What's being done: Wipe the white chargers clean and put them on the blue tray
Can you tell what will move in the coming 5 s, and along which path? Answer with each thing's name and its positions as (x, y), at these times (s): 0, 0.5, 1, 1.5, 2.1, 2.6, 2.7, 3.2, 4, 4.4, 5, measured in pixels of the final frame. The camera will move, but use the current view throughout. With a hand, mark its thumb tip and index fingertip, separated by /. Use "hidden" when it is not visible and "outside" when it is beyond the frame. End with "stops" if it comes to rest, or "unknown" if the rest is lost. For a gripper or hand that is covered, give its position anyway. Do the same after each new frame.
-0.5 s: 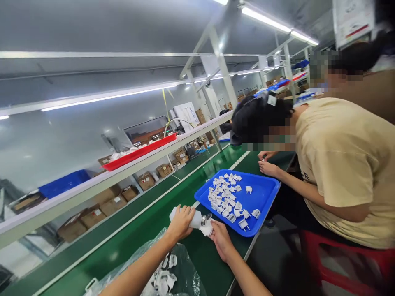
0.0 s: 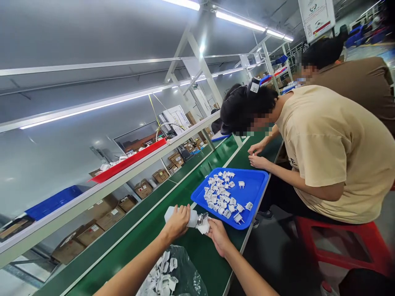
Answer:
white wiping cloth: (203, 226) (203, 226) (203, 226) (203, 225) (204, 226) (204, 225) (205, 227) (206, 230) (205, 232) (205, 254) (219, 285)
left hand: (187, 227)/(192, 211) (183, 225)/(190, 207) (186, 223)/(191, 207) (189, 221)/(191, 208) (193, 226)/(194, 215) (192, 207)/(189, 204) (190, 208)/(187, 205) (182, 238)/(180, 234) (206, 284)/(207, 268) (209, 287)/(212, 269) (211, 288)/(215, 267)
right hand: (205, 216)/(202, 215) (205, 216)/(202, 215) (206, 216)/(203, 216) (206, 216)/(203, 215) (207, 216)/(204, 215) (208, 218)/(206, 217) (209, 220)/(206, 219) (210, 224)/(208, 223) (207, 225)/(205, 226) (209, 260)/(201, 251) (225, 291)/(215, 283)

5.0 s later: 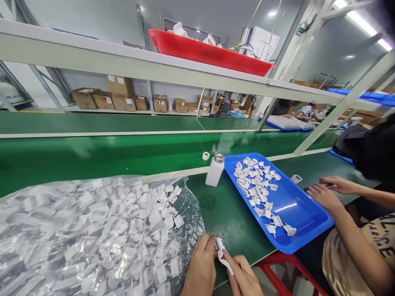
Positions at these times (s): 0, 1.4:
white wiping cloth: (225, 261) (230, 242)
right hand: (231, 273)/(221, 255) (235, 251)/(223, 234)

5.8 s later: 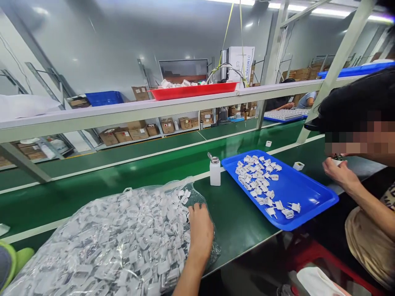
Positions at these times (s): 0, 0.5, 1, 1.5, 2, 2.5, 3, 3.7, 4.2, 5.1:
white wiping cloth: hidden hidden hidden (243, 235) (239, 226) (242, 228) (243, 230) (253, 246) (264, 244) (237, 225)
white charger: hidden hidden (237, 227) (232, 230) (234, 230) (234, 232) (236, 233) (238, 231) (234, 222) (230, 219)
left hand: (207, 217)/(214, 209) (195, 219)/(203, 218) (232, 228)/(236, 220) (229, 233)/(237, 229) (230, 232)/(238, 231) (229, 232)/(237, 232) (231, 233)/(238, 232) (234, 233)/(237, 228) (234, 217)/(227, 227) (224, 222)/(229, 218)

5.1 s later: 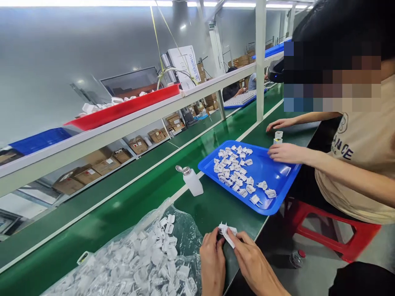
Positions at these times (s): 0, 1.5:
white wiping cloth: (229, 236) (236, 250)
right hand: (236, 247)/(224, 228) (240, 250)/(229, 240)

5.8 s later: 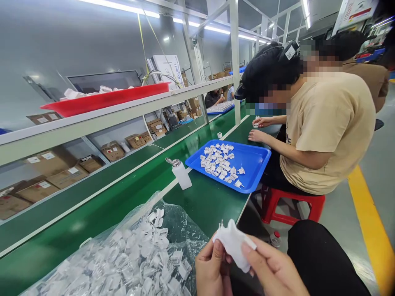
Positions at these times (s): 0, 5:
white charger: (220, 234) (215, 221)
left hand: (222, 240)/(223, 236) (215, 224)/(214, 217)

